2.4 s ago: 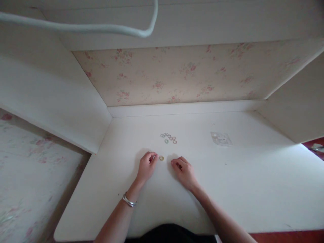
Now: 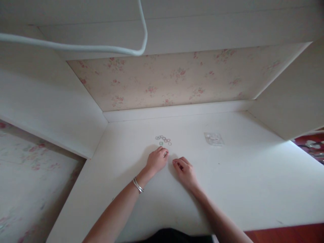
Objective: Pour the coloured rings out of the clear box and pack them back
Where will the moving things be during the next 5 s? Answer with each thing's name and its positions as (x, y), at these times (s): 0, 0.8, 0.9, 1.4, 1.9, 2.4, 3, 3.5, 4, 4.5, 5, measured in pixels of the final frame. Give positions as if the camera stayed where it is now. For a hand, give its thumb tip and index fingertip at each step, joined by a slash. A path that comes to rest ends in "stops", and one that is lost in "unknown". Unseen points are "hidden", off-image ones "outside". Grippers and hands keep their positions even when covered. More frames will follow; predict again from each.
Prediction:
red ring: (170, 144) (166, 148) (164, 151) (162, 160) (162, 160) (162, 160) (162, 160) (162, 160) hidden hidden hidden
pink ring: (169, 140) (169, 140) (169, 140) (169, 140) (169, 140) (169, 140) (169, 142) (166, 157) (161, 161) stops
left hand: (167, 153)/(168, 153) (166, 151)/(166, 152) (164, 152)/(165, 153) (162, 160)/(163, 162) (146, 156)/(147, 156) (145, 158)/(146, 159) stops
right hand: (175, 162)/(172, 163) (176, 162)/(173, 163) (176, 162)/(173, 163) (175, 163)/(172, 163) (172, 165)/(170, 165) (171, 150)/(168, 146) (170, 146)/(168, 146) (166, 159)/(164, 158) (162, 163)/(160, 162) stops

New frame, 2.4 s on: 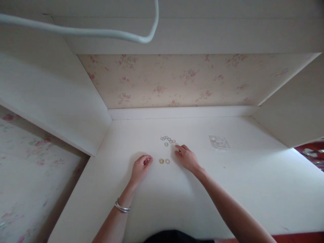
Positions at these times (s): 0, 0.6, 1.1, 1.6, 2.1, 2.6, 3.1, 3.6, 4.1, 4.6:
pink ring: (174, 141) (175, 144) (172, 159) (166, 162) (165, 161) (165, 161) (167, 161) (167, 161) (167, 161) hidden
red ring: (171, 141) (171, 141) (171, 141) (171, 141) (171, 141) (171, 141) (171, 141) (171, 141) (169, 148) (168, 161)
left hand: (152, 158)/(152, 159) (151, 159)/(152, 160) (151, 159)/(152, 160) (151, 158)/(152, 160) (151, 159)/(152, 160) (152, 159)/(152, 160) (165, 152)/(166, 153) (174, 142)/(173, 144) (170, 148)/(171, 149) (168, 163)/(171, 163)
right hand: (177, 152)/(174, 147) (177, 147)/(174, 147) (174, 160)/(171, 160) (169, 164)/(166, 163) (168, 164)/(166, 164) (169, 163)/(166, 163) (184, 153)/(181, 154) stops

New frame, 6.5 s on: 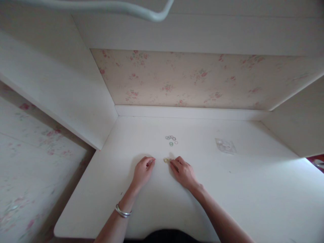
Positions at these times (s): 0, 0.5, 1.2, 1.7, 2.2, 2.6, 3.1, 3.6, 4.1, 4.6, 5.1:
pink ring: (176, 142) (176, 142) (176, 142) (177, 143) (181, 151) (179, 154) (174, 159) (171, 160) stops
left hand: (154, 161)/(156, 160) (154, 161)/(156, 160) (154, 161)/(156, 161) (154, 161)/(155, 161) (154, 161)/(156, 161) (154, 162)/(156, 162) (154, 162)/(156, 162) (154, 162)/(156, 162) (158, 159)/(160, 158) (169, 141)/(168, 140) (169, 141)/(169, 142)
right hand: (173, 164)/(170, 163) (172, 163)/(170, 163) (173, 163)/(170, 162) (179, 145)/(176, 143) (182, 153)/(181, 153) (181, 155)/(180, 157) (176, 160)/(175, 162) (174, 162)/(172, 162) (196, 167)/(193, 165) (200, 165)/(196, 164) (201, 164)/(197, 164)

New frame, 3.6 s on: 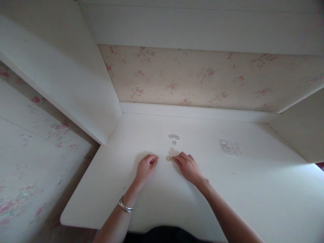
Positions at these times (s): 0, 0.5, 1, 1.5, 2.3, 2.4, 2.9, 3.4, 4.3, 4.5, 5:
green ring: (170, 136) (170, 136) (170, 136) (169, 139) (178, 158) (178, 158) (178, 158) (178, 158) hidden hidden hidden
green ring: hidden hidden hidden hidden (171, 138) (171, 138) (171, 138) (170, 139) (179, 158) stops
left hand: (157, 159)/(159, 159) (161, 156)/(163, 155) (172, 139)/(172, 138) (172, 140)/(172, 141) (183, 162)/(183, 165) (181, 163)/(181, 163) (160, 169)/(160, 168) stops
right hand: (176, 160)/(175, 160) (199, 166)/(196, 164) (203, 164)/(199, 163) (204, 164)/(200, 163) (204, 164)/(200, 164) (204, 164)/(200, 163) (183, 155)/(180, 154) (171, 138)/(172, 141) (181, 159)/(180, 160) (181, 159)/(180, 161) (180, 161)/(178, 161)

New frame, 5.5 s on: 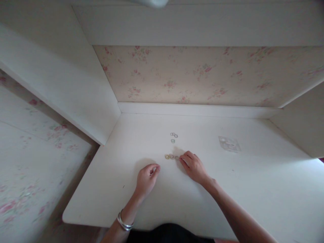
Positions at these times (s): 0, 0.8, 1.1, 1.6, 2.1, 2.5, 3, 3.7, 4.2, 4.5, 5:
green ring: (172, 134) (171, 134) (169, 138) (179, 157) (178, 158) stops
left hand: (159, 167)/(160, 167) (173, 137)/(173, 136) (170, 139)/(170, 141) (180, 158)/(179, 160) (177, 158)/(175, 158) (157, 157)/(158, 157) stops
right hand: (182, 159)/(180, 160) (199, 162)/(195, 162) (199, 162)/(194, 162) (197, 163)/(193, 163) (197, 164)/(193, 164) (185, 161)/(182, 158) (179, 158)/(177, 159) (178, 139)/(176, 139) (177, 137)/(177, 138) stops

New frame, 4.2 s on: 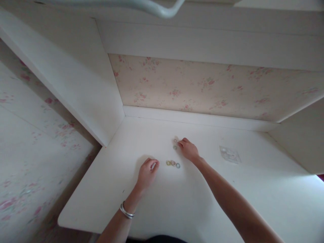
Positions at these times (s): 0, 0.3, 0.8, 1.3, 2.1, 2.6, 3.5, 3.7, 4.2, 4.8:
dark green ring: (179, 142) (180, 143) (180, 144) (178, 143) (178, 143) (183, 150) (178, 165) stops
green ring: (175, 140) (175, 140) (175, 140) (175, 140) (175, 140) (175, 140) (175, 140) (175, 140) (176, 141) (179, 151)
left hand: (158, 162)/(160, 164) (158, 163)/(160, 164) (159, 163)/(160, 164) (159, 163)/(160, 165) (160, 163)/(161, 164) (160, 163)/(161, 164) (160, 163)/(161, 165) (165, 159)/(165, 160) (179, 141)/(178, 143) (182, 151)/(182, 153)
right hand: (180, 143)/(179, 145) (182, 143)/(181, 145) (181, 144)/(181, 145) (184, 154)/(182, 155) (184, 155)/(182, 154) (184, 150)/(182, 152) (191, 166)/(188, 166) (201, 173)/(198, 172) (206, 171)/(202, 170) (206, 170)/(202, 170)

